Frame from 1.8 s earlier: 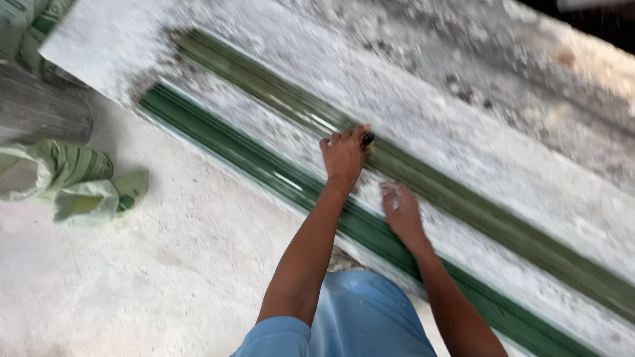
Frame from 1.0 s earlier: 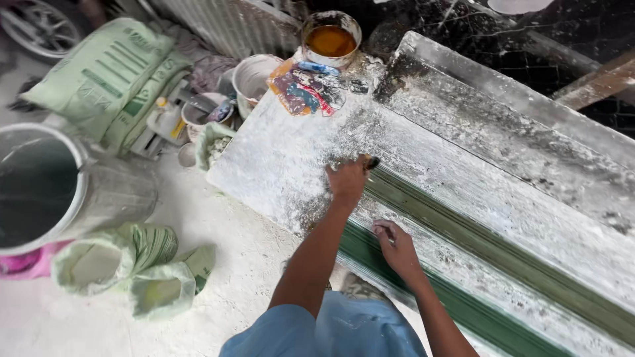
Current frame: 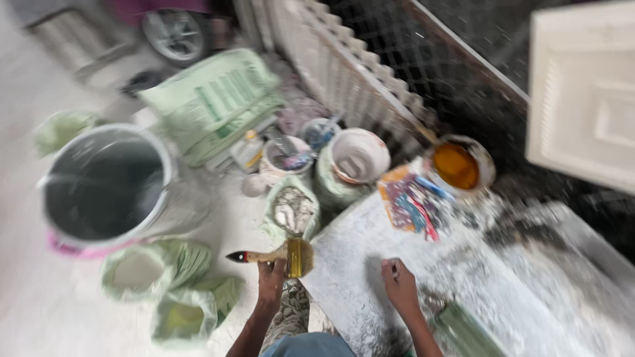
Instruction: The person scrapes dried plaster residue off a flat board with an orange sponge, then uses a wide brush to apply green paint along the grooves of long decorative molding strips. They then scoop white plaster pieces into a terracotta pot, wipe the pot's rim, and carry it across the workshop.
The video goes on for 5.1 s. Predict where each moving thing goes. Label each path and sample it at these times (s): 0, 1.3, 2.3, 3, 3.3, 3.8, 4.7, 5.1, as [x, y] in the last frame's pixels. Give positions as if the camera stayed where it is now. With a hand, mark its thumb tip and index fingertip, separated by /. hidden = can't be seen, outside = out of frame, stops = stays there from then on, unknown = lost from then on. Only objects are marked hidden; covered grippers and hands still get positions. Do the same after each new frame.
wide wooden paintbrush: [280, 257] [488, 174] stops
terracotta-colored bucket: [358, 157] [358, 157] [370, 223] [387, 267] [379, 249] [380, 255] stops
black rectangular plastic scoop: [350, 165] [350, 165] [351, 228] [363, 254] [369, 245] [378, 252] [377, 252] [373, 249]
left hand: [282, 258]/[277, 248] [348, 165]/[331, 168] [322, 244]/[328, 243] [343, 297]/[340, 277] [338, 277]/[335, 257] [382, 253]/[367, 220] [374, 232]/[374, 226] [380, 234]/[370, 221]
right hand: [384, 263]/[385, 267] [396, 264]/[415, 255] [367, 252]/[374, 241] [360, 283]/[385, 264] [368, 271]/[397, 245] [413, 256]/[405, 236] [393, 249]/[402, 244] [404, 244]/[380, 240]

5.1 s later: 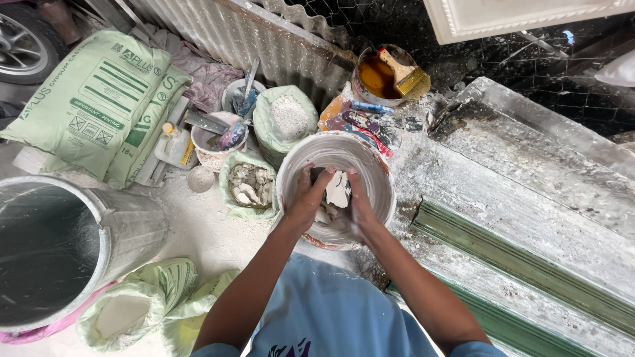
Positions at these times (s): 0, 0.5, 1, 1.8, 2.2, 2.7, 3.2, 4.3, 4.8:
black rectangular plastic scoop: [332, 186] [342, 176] [340, 171] [333, 179] [336, 170] [329, 184] [342, 184] [401, 168] [401, 170]
left hand: [329, 171]/[316, 162] [352, 190]/[321, 157] [349, 183]/[330, 152] [310, 150]/[316, 160] [317, 164]/[309, 164] [307, 163]/[315, 164] [330, 205]/[333, 169] [283, 158]/[276, 150] [319, 181]/[308, 154]
right hand: [354, 169]/[332, 176] [366, 168]/[346, 189] [342, 194]/[353, 153] [359, 165]/[344, 175] [340, 189]/[359, 148] [354, 177]/[351, 162] [354, 201]/[354, 157] [410, 180]/[387, 182] [381, 163]/[383, 154]

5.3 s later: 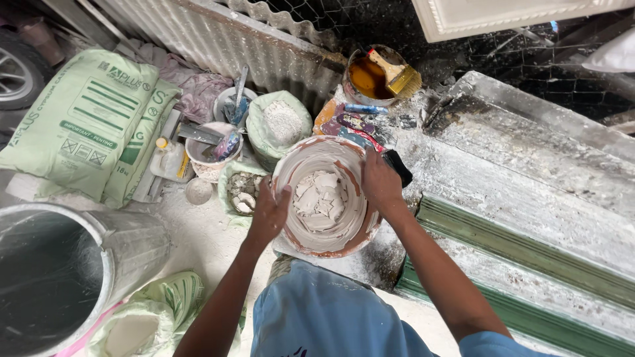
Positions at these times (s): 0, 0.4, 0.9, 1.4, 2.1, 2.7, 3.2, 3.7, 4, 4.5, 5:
terracotta-colored bucket: [326, 196] [331, 199] [327, 198] [319, 193] [330, 207] [329, 204] [338, 208] [335, 204] [355, 202] [350, 225] [366, 233]
left hand: [286, 187]/[270, 171] [304, 147]/[300, 144] [312, 189]/[315, 167] [280, 176]/[279, 161] [311, 192]/[312, 167] [274, 177]/[279, 172] [310, 193]/[307, 171] [268, 181]/[281, 170] [296, 198]/[292, 177] [306, 193]/[317, 182] [311, 206]/[326, 196]
right hand: [360, 167]/[369, 147] [385, 184]/[384, 171] [388, 168]/[383, 162] [354, 175]/[366, 148] [374, 204]/[386, 193] [381, 219]/[394, 206] [379, 203]/[386, 185] [384, 211]/[381, 199] [368, 227]/[365, 215] [382, 215]/[380, 201] [397, 229]/[392, 215]

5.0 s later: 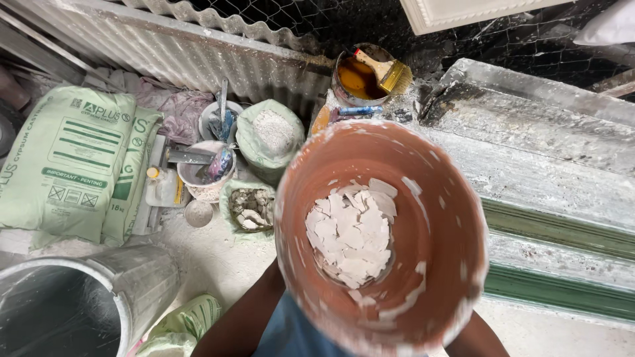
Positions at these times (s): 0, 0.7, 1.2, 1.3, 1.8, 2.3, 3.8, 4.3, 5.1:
terracotta-colored bucket: [381, 236] [383, 191] [238, 228] [240, 238] [243, 218] [222, 196] [339, 204] [371, 224] [360, 213]
purple-handled putty knife: [355, 127] [355, 127] [355, 127] [355, 127] [355, 127] [355, 127] [355, 127] [355, 127] [345, 113]
left hand: [320, 217]/[333, 204] [293, 187]/[306, 170] [190, 240]/[210, 225] [195, 246]/[212, 234] [213, 225]/[212, 221] [187, 211]/[174, 203] [272, 180]/[298, 180] [333, 151]/[333, 147] [332, 143]/[330, 124]
right hand: [408, 224]/[400, 210] [375, 209]/[365, 196] [288, 191]/[274, 182] [283, 194]/[260, 197] [262, 196]/[241, 203] [266, 165]/[254, 173] [388, 196]/[382, 171] [417, 216]/[415, 199] [416, 197]/[400, 182]

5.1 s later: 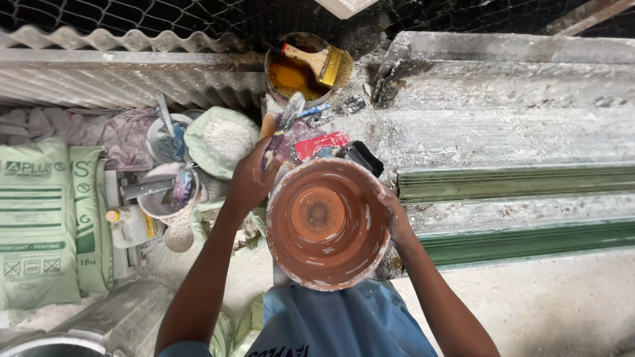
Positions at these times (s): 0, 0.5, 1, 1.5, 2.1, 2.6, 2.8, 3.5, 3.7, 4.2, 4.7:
terracotta-colored bucket: [328, 222] [301, 209] [296, 211] [305, 214] [299, 229] [289, 237] [284, 237] [276, 234] [277, 233] [272, 228] [269, 235]
purple-handled putty knife: [283, 127] [319, 195] [319, 208] [292, 189] [294, 196] [306, 212] [304, 224] [312, 224] [313, 231] [309, 256] [277, 260]
left hand: [279, 160]/[272, 138] [314, 225]/[311, 213] [309, 229]/[306, 221] [298, 192]/[303, 189] [311, 204]/[314, 204] [303, 226]/[302, 219] [302, 230]/[301, 219] [303, 246]/[296, 230] [310, 255]/[306, 242] [298, 286]/[290, 265] [261, 274]/[261, 263]
right hand: [381, 195]/[363, 177] [347, 173]/[331, 155] [335, 171]/[317, 155] [351, 184]/[326, 158] [342, 200]/[313, 178] [317, 204]/[291, 187] [314, 204]/[289, 187] [305, 201]/[283, 179] [303, 197]/[282, 176] [291, 190]/[271, 170] [284, 192]/[258, 177]

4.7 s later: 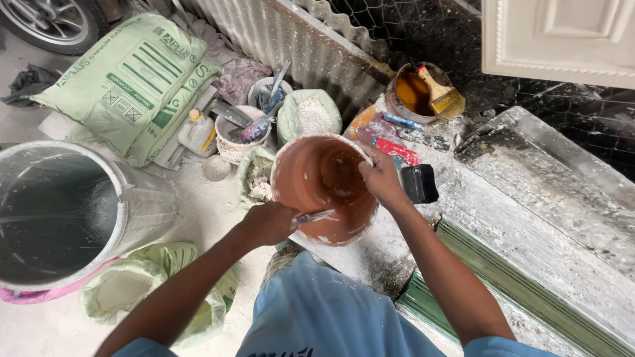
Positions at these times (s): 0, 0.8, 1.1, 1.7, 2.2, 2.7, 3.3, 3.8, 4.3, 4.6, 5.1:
wide wooden paintbrush: [440, 92] [440, 92] [440, 92] [440, 92] [440, 92] [440, 92] [440, 92] [445, 98] [444, 85] [430, 75] [364, 170]
terracotta-colored bucket: [325, 189] [264, 119] [265, 114] [367, 180] [405, 222] [372, 224] [365, 230] [357, 220] [356, 218] [357, 215] [352, 199]
purple-handled putty knife: [312, 216] hidden hidden [255, 203] [268, 177] [281, 149] [408, 139] stops
left hand: [296, 216]/[298, 210] [264, 140]/[267, 120] [274, 151]/[271, 137] [261, 212]/[258, 206] [275, 189]/[271, 188] [280, 176]/[279, 167] [387, 153]/[395, 145] [450, 92]/[437, 93] [429, 100]/[434, 90] [422, 82]/[425, 71] [366, 173]/[366, 154]
right hand: [361, 165]/[350, 141] [278, 179]/[268, 176] [282, 162]/[264, 160] [405, 194]/[412, 175] [445, 236]/[448, 213] [417, 239]/[428, 216] [414, 248]/[425, 233] [407, 236]/[414, 220] [404, 232]/[409, 214] [407, 221]/[409, 208] [394, 219]/[386, 217]

